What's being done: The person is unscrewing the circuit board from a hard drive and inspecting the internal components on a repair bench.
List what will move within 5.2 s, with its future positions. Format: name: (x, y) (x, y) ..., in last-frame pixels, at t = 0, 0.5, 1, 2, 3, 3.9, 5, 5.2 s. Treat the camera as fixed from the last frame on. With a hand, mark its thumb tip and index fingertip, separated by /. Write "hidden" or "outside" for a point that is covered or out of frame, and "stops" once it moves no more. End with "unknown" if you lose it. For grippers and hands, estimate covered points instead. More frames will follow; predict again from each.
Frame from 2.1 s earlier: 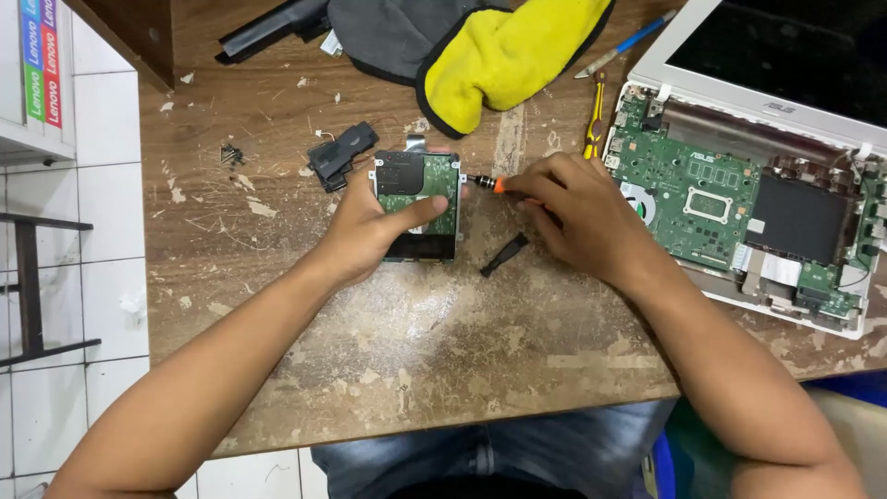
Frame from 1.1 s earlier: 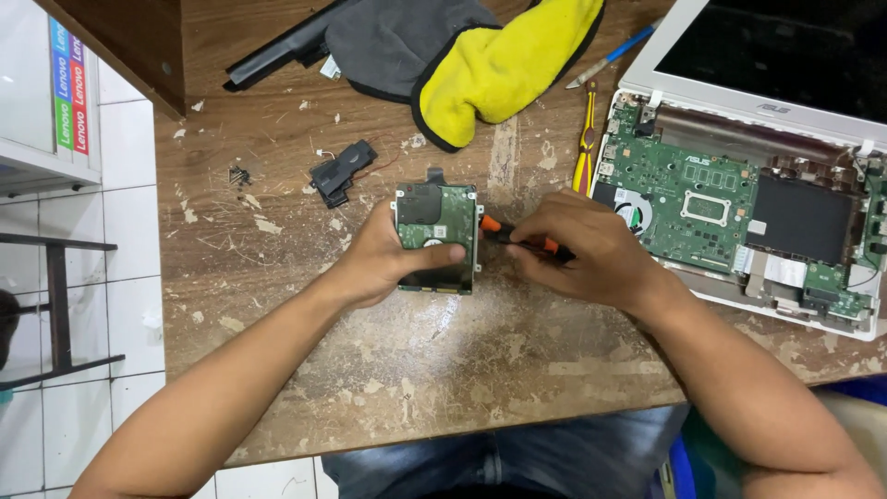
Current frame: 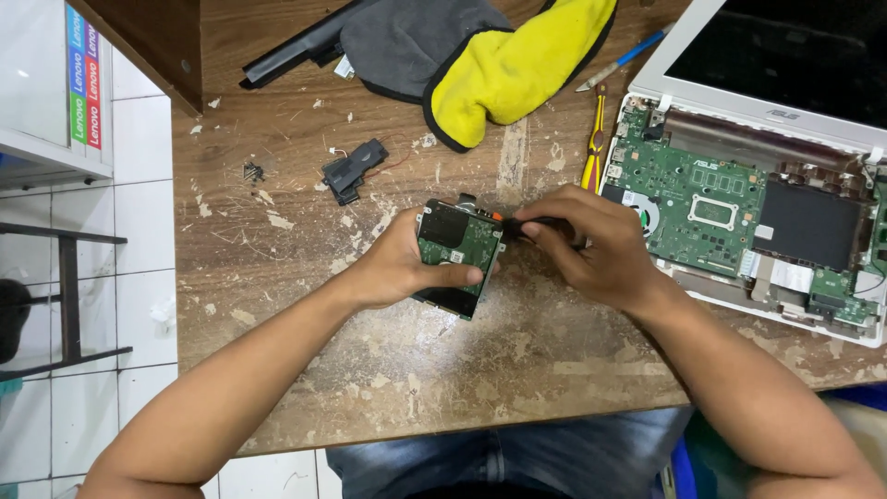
small black brush: (538, 225) (537, 228) (533, 232) (523, 239) (518, 239) (526, 238) (513, 249) (527, 237)
left hand: (483, 279)/(487, 235) (488, 277)/(488, 236) (487, 266)/(486, 229) (477, 253)/(478, 215) (480, 257)/(481, 219) (482, 265)/(486, 224) (476, 256)/(479, 217) (480, 270)/(485, 227)
right hand: (527, 224)/(517, 218) (530, 228)/(522, 222) (521, 232)/(508, 228) (514, 237)/(502, 231) (508, 243)/(496, 237) (517, 240)/(508, 233) (505, 253)/(497, 249) (516, 238)/(507, 232)

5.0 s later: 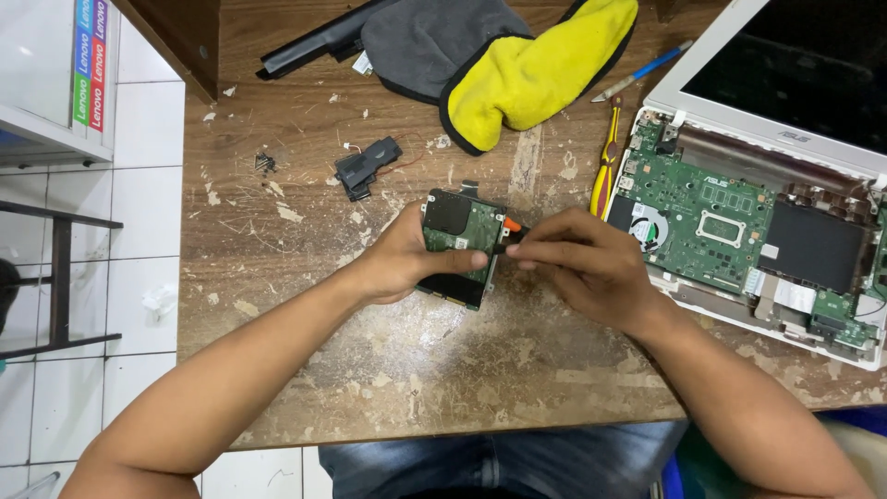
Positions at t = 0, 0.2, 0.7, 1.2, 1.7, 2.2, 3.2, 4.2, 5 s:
small black brush: (527, 254) (541, 243) (517, 267) (514, 275) (539, 233) (515, 280) (517, 266) (534, 242) (543, 235)
left hand: (489, 259)/(494, 220) (492, 273)/(499, 231) (483, 246)/(486, 217) (480, 244)/(481, 215) (489, 273)/(496, 229) (478, 242)/(479, 210) (481, 246)/(484, 213) (488, 267)/(496, 227) (493, 273)/(500, 231)
right hand: (518, 258)/(511, 253) (530, 243)/(522, 237) (509, 271)/(497, 267) (511, 278)/(501, 277) (532, 243)/(521, 235) (507, 279)/(495, 280) (511, 268)/(501, 266) (521, 243)/(512, 239) (533, 232)/(523, 229)

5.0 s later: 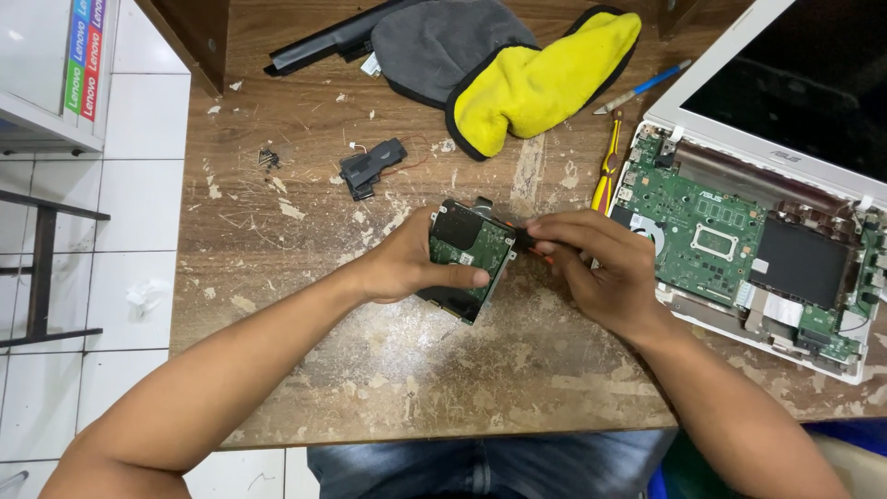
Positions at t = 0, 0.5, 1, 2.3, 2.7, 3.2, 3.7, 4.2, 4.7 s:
hard drive with green circuit board: (466, 261) (464, 255) (469, 260) (468, 256) (457, 234) (467, 257) (461, 243) stops
small black brush: (546, 241) (535, 254) (551, 241) (551, 234) (516, 274) (551, 232) (520, 273) (523, 266) (546, 230)
left hand: (497, 277)/(504, 236) (491, 271)/(497, 235) (495, 279)/(497, 238) (493, 274)/(497, 230) (486, 238)/(483, 204) (492, 274)/(498, 229) (493, 250)/(496, 217) (489, 246)/(490, 217) (492, 257)/(494, 221)
right hand: (536, 238)/(527, 234) (526, 251)/(516, 249) (540, 238)/(531, 233) (546, 233)/(539, 230) (508, 273)/(498, 274) (544, 233)/(537, 230) (505, 270)/(495, 268) (511, 263)/(499, 261) (537, 232)/(528, 224)

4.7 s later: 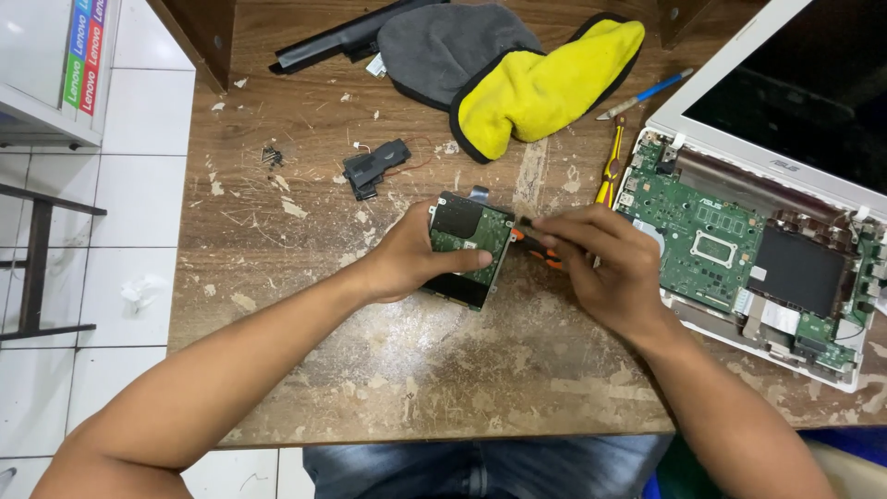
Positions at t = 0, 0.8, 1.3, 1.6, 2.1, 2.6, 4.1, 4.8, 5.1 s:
hard drive with green circuit board: (468, 249) (467, 249) (470, 254) (471, 258) (478, 276) (473, 290) (475, 289) (474, 266) (477, 269)
small black brush: (549, 233) (547, 238) (556, 228) (556, 231) (553, 253) (545, 253) (540, 266) (553, 248) (559, 244)
left hand: (495, 259)/(497, 224) (495, 260)/(495, 226) (493, 262)/(494, 227) (486, 267)/(489, 234) (495, 292)/(498, 267) (502, 303)/(506, 273) (502, 295)/(508, 266) (494, 261)/(492, 218) (500, 267)/(502, 201)
right hand: (540, 235)/(531, 227) (534, 239)/(528, 231) (547, 227)/(538, 218) (548, 226)/(538, 219) (541, 246)/(533, 251) (541, 248)/(528, 244) (517, 264)/(506, 255) (534, 248)/(528, 246) (538, 239)/(533, 234)

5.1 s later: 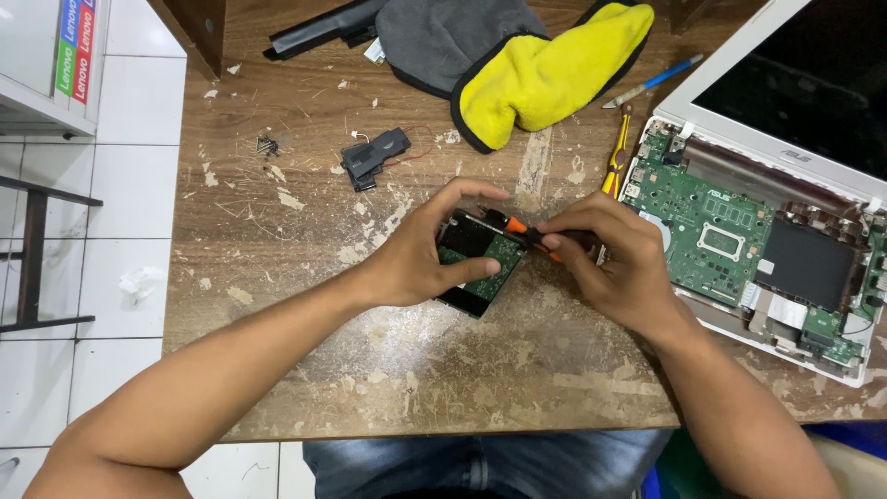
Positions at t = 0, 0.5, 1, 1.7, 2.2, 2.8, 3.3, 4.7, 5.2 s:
hard drive with green circuit board: (478, 263) (476, 249) (476, 255) (482, 260) (489, 277) (487, 249) (483, 243) (476, 237) (483, 247)
small black brush: (563, 237) (570, 248) (571, 254) (570, 261) (571, 268) (569, 248) (565, 239) (549, 260) (565, 253)
left hand: (502, 262)/(504, 192) (496, 261)/(475, 220) (500, 263)/(491, 246) (503, 270)/(498, 256) (500, 287)/(495, 268) (507, 263)/(489, 239) (499, 256)/(488, 222) (504, 246)/(484, 217) (500, 265)/(505, 230)
right hand: (541, 232)/(536, 227) (551, 249)/(551, 242) (549, 249)/(547, 244) (552, 262)/(550, 257) (550, 264)/(549, 259) (548, 247)/(548, 242) (545, 235)/(539, 227) (521, 261)/(515, 255) (530, 247)/(534, 244)

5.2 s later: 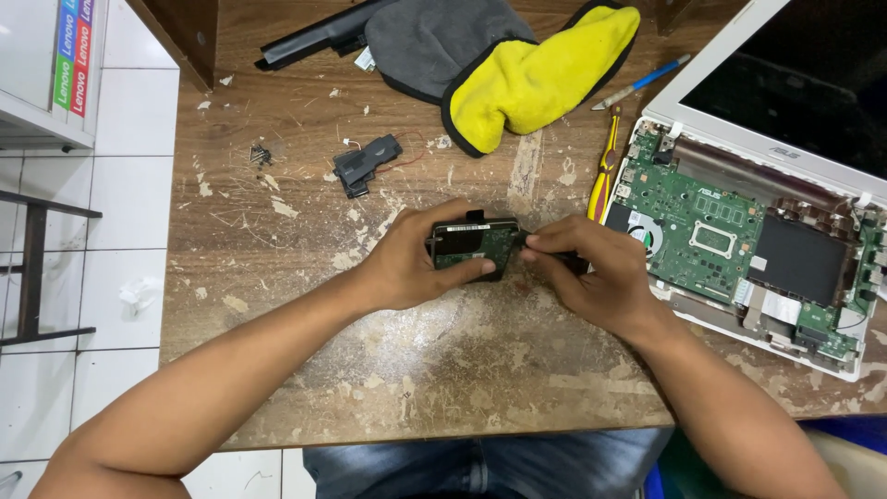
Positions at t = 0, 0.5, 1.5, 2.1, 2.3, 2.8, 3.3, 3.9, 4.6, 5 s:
hard drive with green circuit board: (474, 249) (452, 224) (469, 273) (467, 262) (459, 245) (453, 227) (473, 278) (456, 234) (467, 265) (467, 263)
small black brush: (556, 254) (540, 268) (556, 251) (553, 259) (538, 275) (541, 279) (558, 247) (540, 279) (556, 262) (554, 259)
left hand: (492, 267)/(496, 233) (473, 233)/(468, 180) (486, 293)/(498, 251) (489, 272)/(495, 231) (484, 245)/(483, 214) (477, 226)/(472, 185) (492, 294)/(499, 253) (478, 231)/(477, 194) (490, 278)/(498, 233) (488, 272)/(496, 230)
right hand: (521, 249)/(525, 245) (512, 268)/(509, 263) (531, 245)/(532, 241) (515, 257)/(518, 256) (503, 273)/(506, 274) (512, 280)/(512, 280) (537, 239)/(539, 235) (507, 278)/(509, 275) (524, 256)/(524, 253) (518, 256)/(523, 255)

